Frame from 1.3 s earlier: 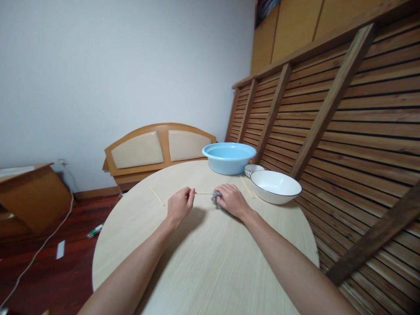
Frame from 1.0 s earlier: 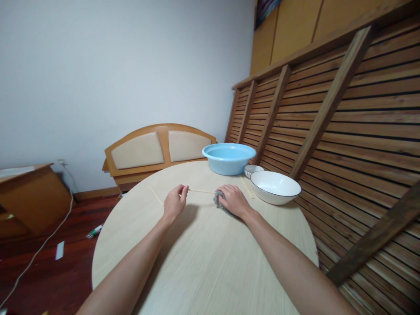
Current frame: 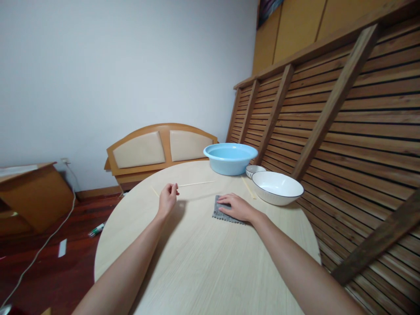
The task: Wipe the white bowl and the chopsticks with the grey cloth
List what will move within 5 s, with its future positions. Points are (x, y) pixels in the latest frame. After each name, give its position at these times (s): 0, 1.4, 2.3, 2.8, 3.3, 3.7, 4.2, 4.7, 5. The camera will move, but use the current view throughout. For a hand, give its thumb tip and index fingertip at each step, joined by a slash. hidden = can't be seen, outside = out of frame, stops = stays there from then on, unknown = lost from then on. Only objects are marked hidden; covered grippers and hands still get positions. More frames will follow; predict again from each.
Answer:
light wooden chopstick: (194, 184) (229, 192) (235, 191) (236, 191) (242, 186) stops
light wooden chopstick: (157, 192) (157, 192) (160, 195) (165, 194) (181, 198) (187, 201) (188, 198) (195, 196) (194, 197)
left hand: (177, 184)/(178, 190) (213, 209)/(211, 207) (176, 201)/(176, 204) (181, 200)/(180, 203) (188, 203)/(188, 207) (189, 202)/(189, 204) (189, 205)/(190, 206) (193, 206)/(194, 208) (192, 206)/(189, 208)
right hand: (218, 209)/(215, 204) (227, 195)/(226, 190) (239, 198)/(237, 202) (241, 198)/(241, 201) (235, 194)/(243, 192) (236, 192)/(244, 190) (236, 193)/(246, 190) (237, 193)/(247, 188) (232, 194)/(235, 189)

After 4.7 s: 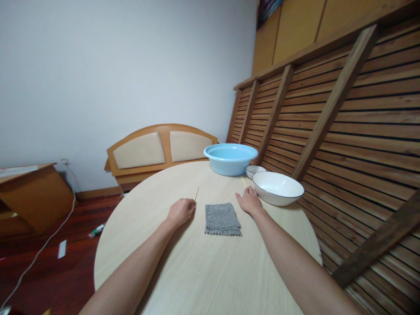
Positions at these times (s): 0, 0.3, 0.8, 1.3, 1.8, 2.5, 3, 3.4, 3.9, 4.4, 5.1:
light wooden chopstick: (196, 197) (195, 198) (204, 200) (207, 203) (209, 202) (225, 204) (221, 204) (217, 203) (226, 203) stops
left hand: (194, 207)/(195, 208) (192, 207)/(190, 208) (191, 204)/(191, 206) (205, 206)/(205, 207) (202, 202)/(202, 202) (207, 206)/(205, 207) (206, 204)/(205, 205) (204, 204)/(205, 205) (206, 205)/(206, 206) stops
right hand: (237, 193)/(248, 188) (233, 194)/(235, 189) (219, 207)/(218, 206) (216, 203)/(212, 201) (216, 204)/(214, 203) (212, 208)/(209, 205) (214, 206)/(213, 205) stops

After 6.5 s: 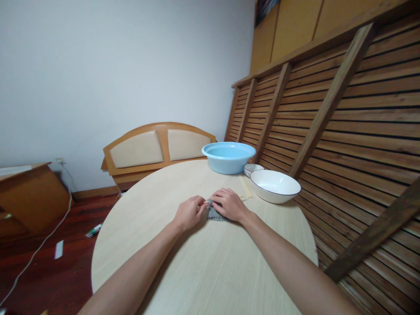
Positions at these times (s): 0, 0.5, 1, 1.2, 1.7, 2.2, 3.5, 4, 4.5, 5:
grey cloth: (217, 213) (216, 212) (217, 211) (218, 210) (221, 208) (225, 207) (214, 212) (218, 209) (223, 207) (223, 205)
light wooden chopstick: (226, 201) (223, 199) (220, 198) (217, 197) (211, 196) (204, 193) hidden (210, 196) (200, 191) (194, 185)
left hand: (206, 202)/(205, 207) (204, 200)/(203, 203) (203, 200)/(202, 202) (202, 199)/(201, 201) (196, 196)/(196, 199) (187, 190)/(187, 195) (205, 201)/(202, 205) (200, 196)/(199, 200) (183, 187)/(184, 194) (177, 187)/(178, 192)
right hand: (212, 204)/(209, 203) (212, 201)/(209, 200) (212, 201)/(209, 199) (214, 200)/(210, 198) (217, 199)/(214, 197) (221, 196)/(218, 196) (210, 202)/(206, 199) (215, 198)/(212, 197) (220, 196)/(217, 195) (221, 193)/(217, 190)

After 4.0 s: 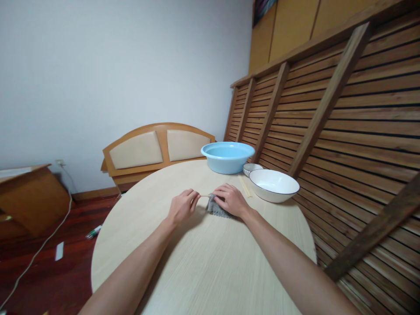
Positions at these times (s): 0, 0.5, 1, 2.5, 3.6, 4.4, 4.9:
grey cloth: (218, 208) (223, 207) (222, 205) (223, 209) (224, 216) stops
light wooden chopstick: (209, 196) (200, 191) (194, 185) (184, 182) (216, 188) (235, 191) (235, 191)
left hand: (200, 196)/(198, 200) (183, 187)/(183, 194) (177, 187)/(178, 192) (163, 183)/(166, 184) (214, 209)/(212, 207) (206, 205)/(205, 202) (205, 206)/(205, 204)
right hand: (214, 198)/(211, 197) (219, 195)/(216, 195) (220, 193)/(217, 189) (216, 203)/(214, 192) (213, 193)/(216, 192) (237, 195)/(235, 196) (239, 195)/(237, 197)

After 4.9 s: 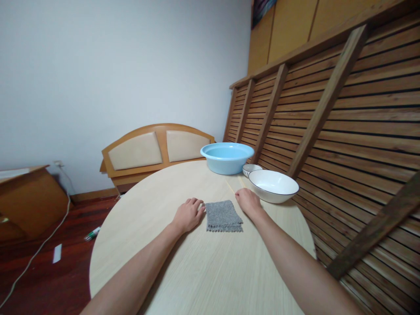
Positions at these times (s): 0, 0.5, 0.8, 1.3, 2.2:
light wooden chopstick: (234, 192) (239, 187) (242, 186) stops
right hand: (238, 196)/(236, 198) (232, 196)/(236, 192) (231, 194)/(238, 189) (231, 192)/(242, 188) (213, 225)/(211, 212)

